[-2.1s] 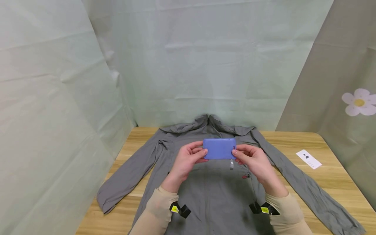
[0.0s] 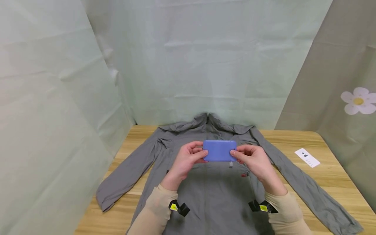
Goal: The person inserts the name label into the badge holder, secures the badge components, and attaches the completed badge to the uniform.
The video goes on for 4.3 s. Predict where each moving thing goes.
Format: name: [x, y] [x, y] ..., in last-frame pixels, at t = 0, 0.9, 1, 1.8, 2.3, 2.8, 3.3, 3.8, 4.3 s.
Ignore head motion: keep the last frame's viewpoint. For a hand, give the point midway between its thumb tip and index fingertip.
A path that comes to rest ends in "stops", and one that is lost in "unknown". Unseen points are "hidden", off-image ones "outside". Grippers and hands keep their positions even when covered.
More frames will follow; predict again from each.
blue badge holder frame: [220, 151] [220, 152] [220, 152] [220, 153] [219, 152] [218, 152] [218, 152] [217, 151] [212, 149]

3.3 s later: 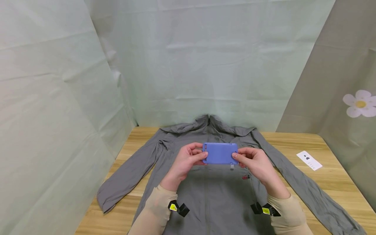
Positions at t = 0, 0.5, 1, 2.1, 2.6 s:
blue badge holder frame: [219, 153] [218, 152] [213, 151] [210, 147] [205, 142]
blue badge holder back plate: [223, 153] [224, 152] [228, 150] [236, 146] [239, 144]
left hand: [201, 152] [200, 151] [197, 148] [193, 146] [188, 143]
right hand: [228, 155] [230, 154] [234, 151] [243, 147] [246, 145]

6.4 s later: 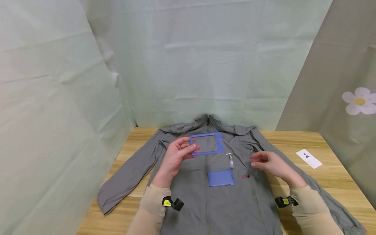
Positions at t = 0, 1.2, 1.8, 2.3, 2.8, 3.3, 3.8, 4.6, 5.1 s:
blue badge holder frame: [206, 144] [212, 148] stops
white printed name label: [309, 159] [309, 159] [307, 157] [304, 156] [302, 157] [303, 157] [305, 159] [308, 163] [307, 156]
left hand: [189, 144] [195, 147] stops
right hand: [245, 161] [306, 161] [306, 158] [301, 161] [301, 162] [301, 160] [303, 158] [306, 157] [305, 152]

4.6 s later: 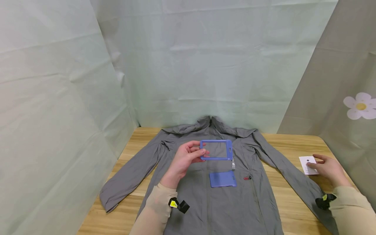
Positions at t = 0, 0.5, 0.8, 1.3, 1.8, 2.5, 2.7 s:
white printed name label: [309, 165] [308, 159] [302, 152] [282, 147] [264, 146] [254, 142] [250, 142]
right hand: [307, 160] [306, 155] [299, 151] [278, 146] [259, 146] [250, 140] [249, 138]

